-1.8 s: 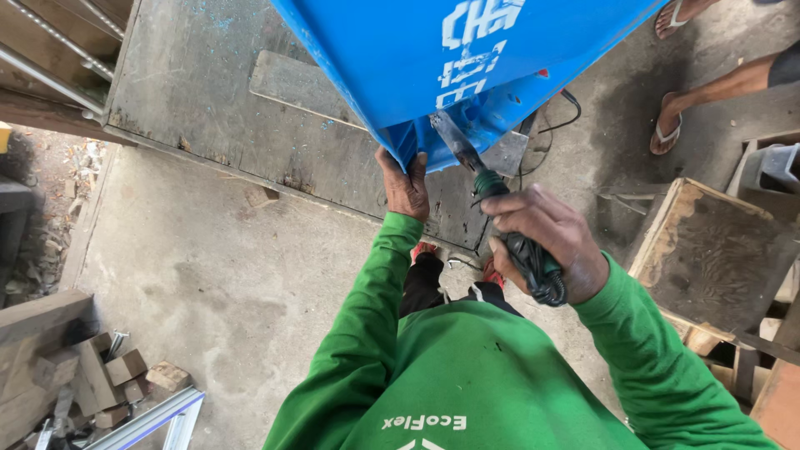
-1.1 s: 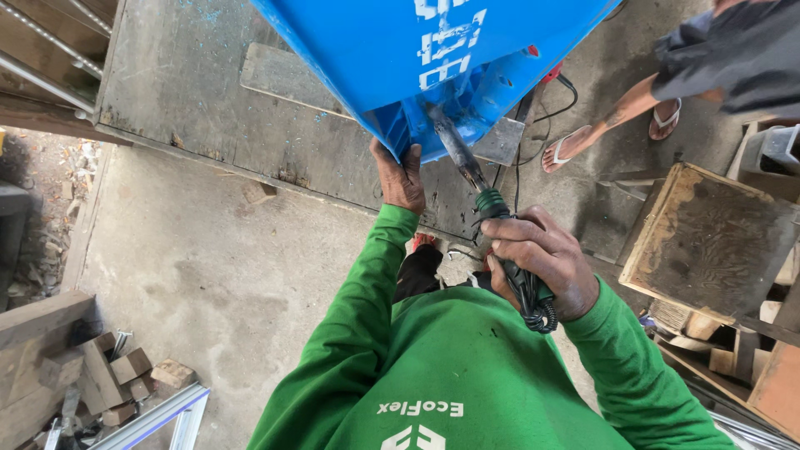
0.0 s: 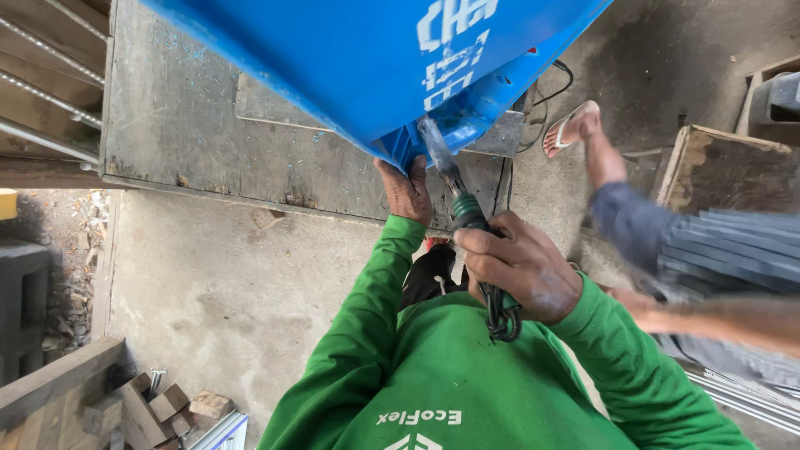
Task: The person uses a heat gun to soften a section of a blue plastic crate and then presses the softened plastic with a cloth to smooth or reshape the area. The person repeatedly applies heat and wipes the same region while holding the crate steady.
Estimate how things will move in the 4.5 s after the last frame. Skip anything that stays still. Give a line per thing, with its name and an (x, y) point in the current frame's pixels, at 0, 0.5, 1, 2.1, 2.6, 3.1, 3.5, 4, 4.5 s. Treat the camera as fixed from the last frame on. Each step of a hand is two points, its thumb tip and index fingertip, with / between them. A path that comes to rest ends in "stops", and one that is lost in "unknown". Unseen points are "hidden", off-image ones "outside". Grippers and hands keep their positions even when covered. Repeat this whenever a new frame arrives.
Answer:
green-handled soldering iron: (468, 212) (509, 212) (533, 210) (514, 194) (523, 201) (523, 194) (510, 179) (522, 203) (524, 214)
right hand: (475, 282)/(469, 259) (508, 262)/(523, 255) (534, 264)/(550, 256) (534, 260)/(539, 239) (536, 267)/(543, 251) (518, 254)/(533, 239) (497, 238)/(521, 219) (523, 262)/(543, 248) (516, 276)/(531, 261)

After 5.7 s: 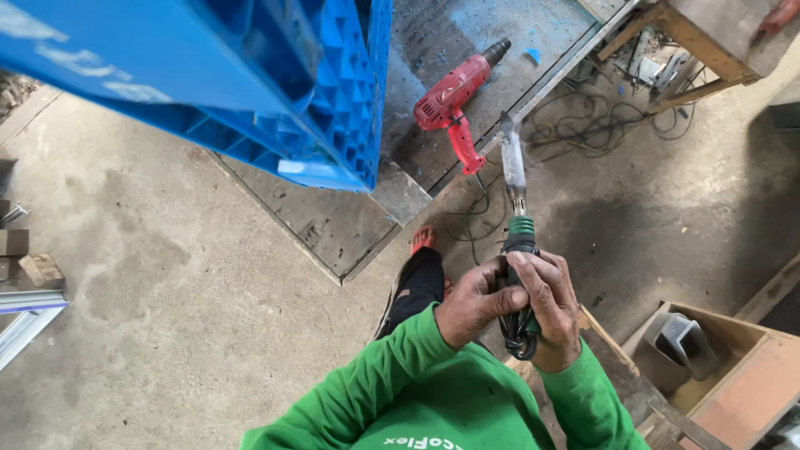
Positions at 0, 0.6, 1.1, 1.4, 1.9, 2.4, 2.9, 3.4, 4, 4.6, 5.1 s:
green-handled soldering iron: (520, 230) (549, 137) (571, 8) outside outside outside stops
red heat gun: (452, 98) (452, 98) (452, 98) (442, 116) (456, 80) stops
left hand: (516, 288)/(536, 263) (554, 179)/(547, 149) (469, 132)/(433, 141) (467, 132)/(434, 146) (504, 111)/(458, 116) outside outside outside outside outside outside
right hand: (506, 296)/(515, 254) (551, 178)/(542, 161) (575, 30)/(571, 25) (578, 2)/outside (559, 20)/(572, 0) outside outside outside outside outside outside

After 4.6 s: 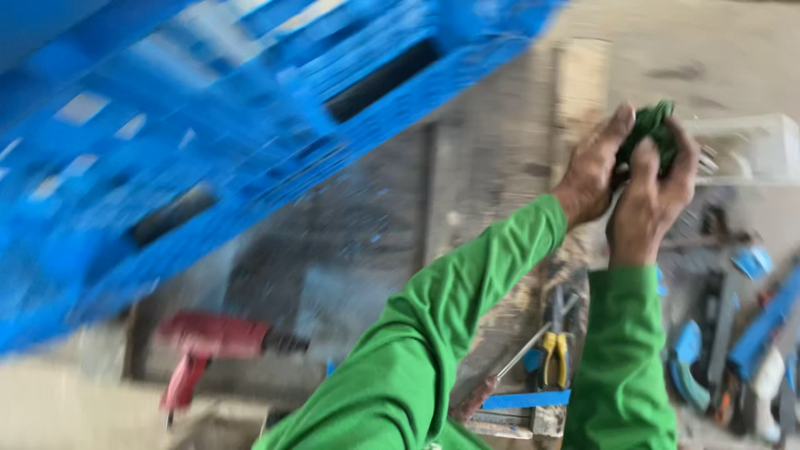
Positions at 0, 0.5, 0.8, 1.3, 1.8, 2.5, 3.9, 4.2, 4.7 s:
red heat gun: (212, 340) (212, 340) (212, 340) (227, 374) (240, 368) (155, 432) outside outside outside
dark green cloth: (650, 138) (218, 366) outside outside outside outside (45, 434) outside outside
left hand: (614, 123)/(638, 128) (239, 321)/(267, 323) outside/(41, 431) outside outside outside (132, 413)/(146, 401) (87, 433)/(95, 409) outside
right hand: (643, 148)/(661, 126) (259, 413)/(256, 380) outside (213, 408)/(250, 378) (215, 389)/(262, 363) outside/(197, 443) outside outside outside

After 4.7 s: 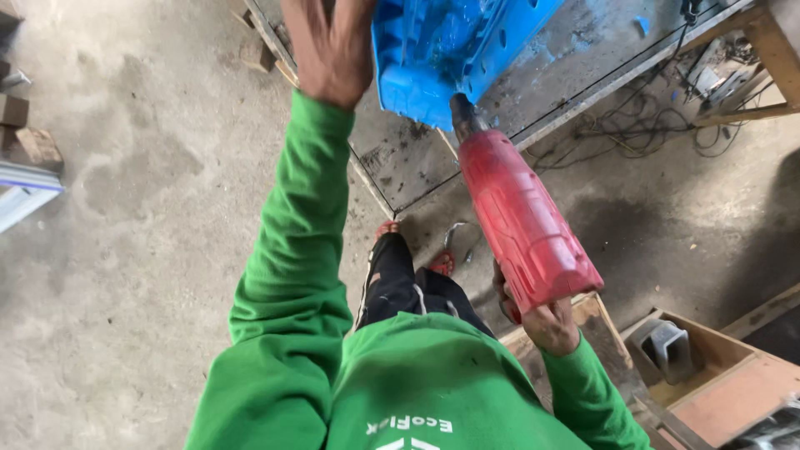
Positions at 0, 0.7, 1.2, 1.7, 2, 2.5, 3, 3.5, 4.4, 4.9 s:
red heat gun: (521, 215) (464, 165) (473, 146) (470, 135) (470, 129) (455, 143) (426, 151) (427, 159) (431, 103) (444, 95)
left hand: (352, 8)/outside outside outside outside outside outside outside outside outside outside
right hand: (530, 279)/(512, 270) (431, 214)/(432, 204) (440, 197)/(439, 185) (439, 187)/(440, 176) (439, 182)/(438, 178) (427, 197)/(420, 206) (405, 209)/(402, 205) (409, 220)/(402, 217) (410, 161)/(432, 130) (418, 150)/(433, 128)

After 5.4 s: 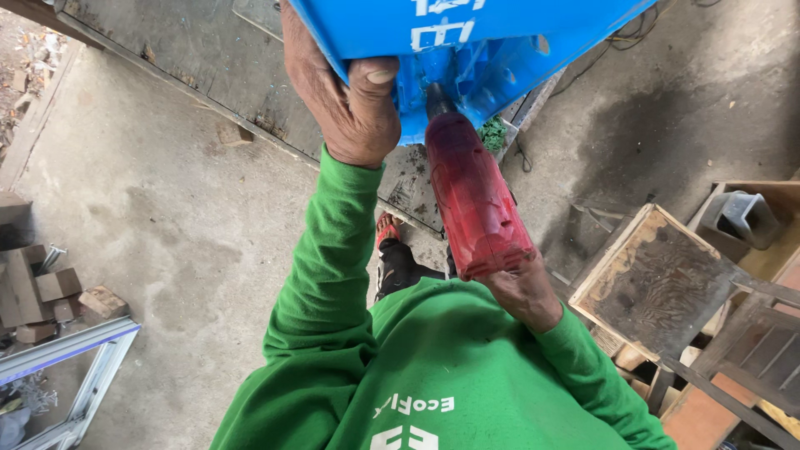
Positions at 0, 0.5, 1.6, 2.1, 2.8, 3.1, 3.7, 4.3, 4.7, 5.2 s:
red heat gun: (475, 194) (476, 190) (495, 170) (494, 170) (504, 167) (482, 170) (495, 164) (492, 130) (483, 94) (473, 99)
left hand: (382, 79)/outside (390, 81)/outside (399, 117)/(391, 110) (403, 120)/(395, 111) (397, 118)/(390, 112) (393, 119)/(385, 101) (395, 120)/(389, 114) stops
right hand: (476, 263)/(473, 251) (479, 263)/(475, 263) (485, 239)/(473, 234) (484, 239)/(471, 234) (493, 238)/(481, 224) (478, 241)/(470, 249) (488, 233)/(473, 229) (491, 210)/(478, 186) (486, 177)/(470, 142) (489, 166)/(473, 150)

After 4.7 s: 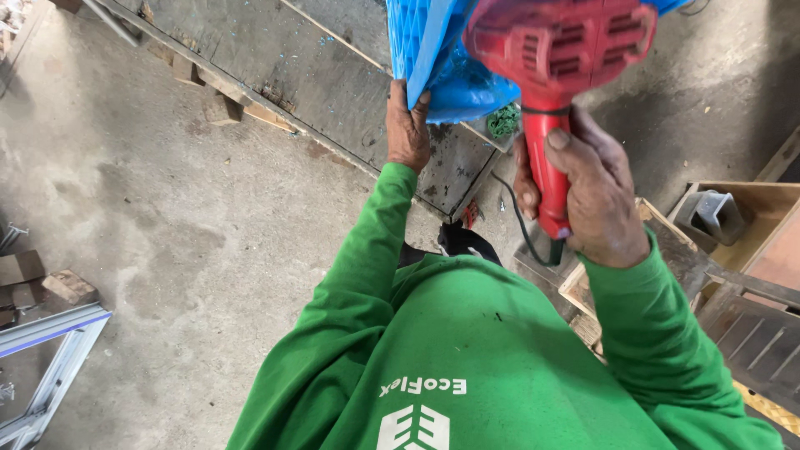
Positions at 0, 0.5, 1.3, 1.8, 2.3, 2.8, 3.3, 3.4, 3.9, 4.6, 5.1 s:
red heat gun: (556, 50) (549, 54) (550, 59) (546, 65) (510, 126) (464, 174) (465, 170) (471, 167) (474, 168) (474, 161) (474, 153)
right hand: (556, 136)/(530, 104) (561, 124)/(536, 111) (576, 128)/(542, 116) (561, 140)/(534, 121) (498, 210)/(499, 176) (470, 260)/(483, 204) (484, 252)/(499, 193) (486, 250)/(504, 192) (487, 250)/(499, 192) (489, 243)/(499, 185) (488, 233)/(490, 184)

